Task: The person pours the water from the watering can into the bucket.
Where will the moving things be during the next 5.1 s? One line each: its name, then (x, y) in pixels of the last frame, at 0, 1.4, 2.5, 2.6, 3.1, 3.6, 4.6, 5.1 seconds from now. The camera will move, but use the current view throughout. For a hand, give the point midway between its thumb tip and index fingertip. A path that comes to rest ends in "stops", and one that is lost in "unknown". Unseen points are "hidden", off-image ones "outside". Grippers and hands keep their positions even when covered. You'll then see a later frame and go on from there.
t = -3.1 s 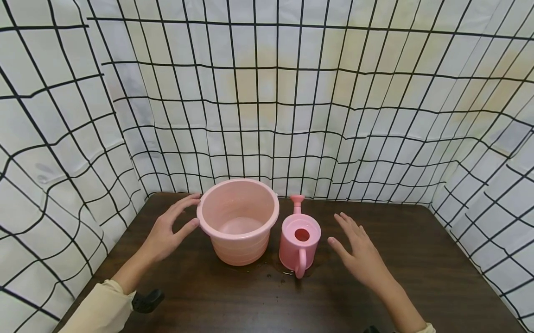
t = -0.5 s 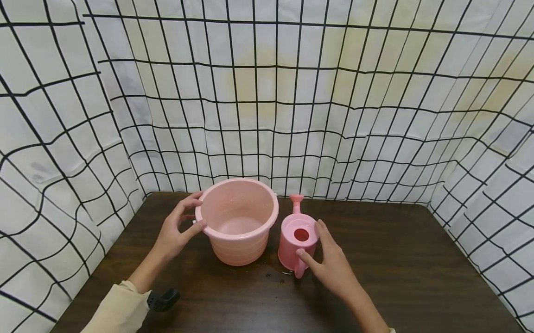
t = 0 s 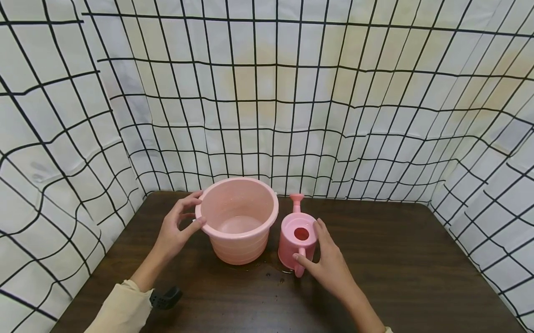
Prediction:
right hand: (293, 236) (298, 235) (301, 233) (302, 233) (304, 232) (306, 233) (308, 242) (310, 243)

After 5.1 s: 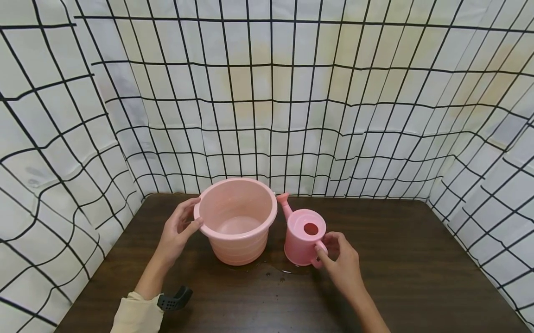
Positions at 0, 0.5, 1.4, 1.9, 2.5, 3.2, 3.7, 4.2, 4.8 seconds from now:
pink watering can: (305, 238) (305, 237) (305, 236) (305, 237) (306, 237) (306, 237) (310, 237) (317, 232) (321, 229)
right hand: (309, 242) (310, 241) (310, 241) (309, 243) (308, 241) (311, 241) (317, 240) (326, 233) (331, 227)

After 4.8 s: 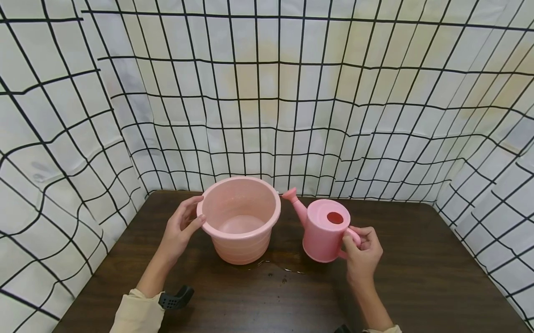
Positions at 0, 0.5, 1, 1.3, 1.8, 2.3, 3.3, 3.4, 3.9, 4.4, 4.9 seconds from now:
pink watering can: (325, 231) (327, 228) (328, 227) (327, 226) (325, 224) (324, 223) (320, 222) stops
right hand: (336, 229) (339, 226) (342, 223) (340, 220) (340, 218) (339, 216) (335, 213) (334, 213) stops

